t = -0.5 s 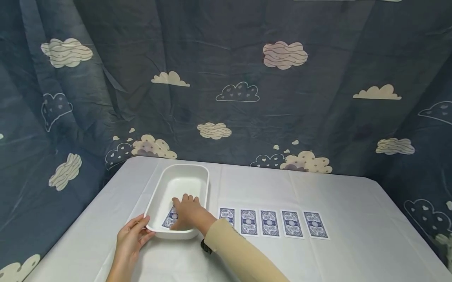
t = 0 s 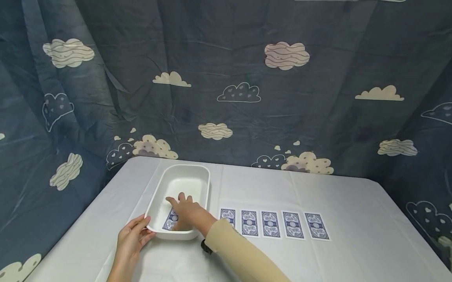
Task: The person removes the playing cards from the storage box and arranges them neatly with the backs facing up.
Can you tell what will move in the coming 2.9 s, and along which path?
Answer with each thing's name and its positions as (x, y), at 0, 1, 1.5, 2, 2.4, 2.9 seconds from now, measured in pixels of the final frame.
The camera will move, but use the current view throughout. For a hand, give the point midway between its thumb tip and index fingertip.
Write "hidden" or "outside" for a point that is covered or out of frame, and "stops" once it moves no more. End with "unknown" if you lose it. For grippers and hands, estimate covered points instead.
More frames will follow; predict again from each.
blue-backed playing card: (172, 219) (177, 217) (203, 202) (253, 198) (296, 207) (333, 222)
right hand: (176, 214) (182, 215) (206, 200) (255, 198) (297, 206) (334, 223)

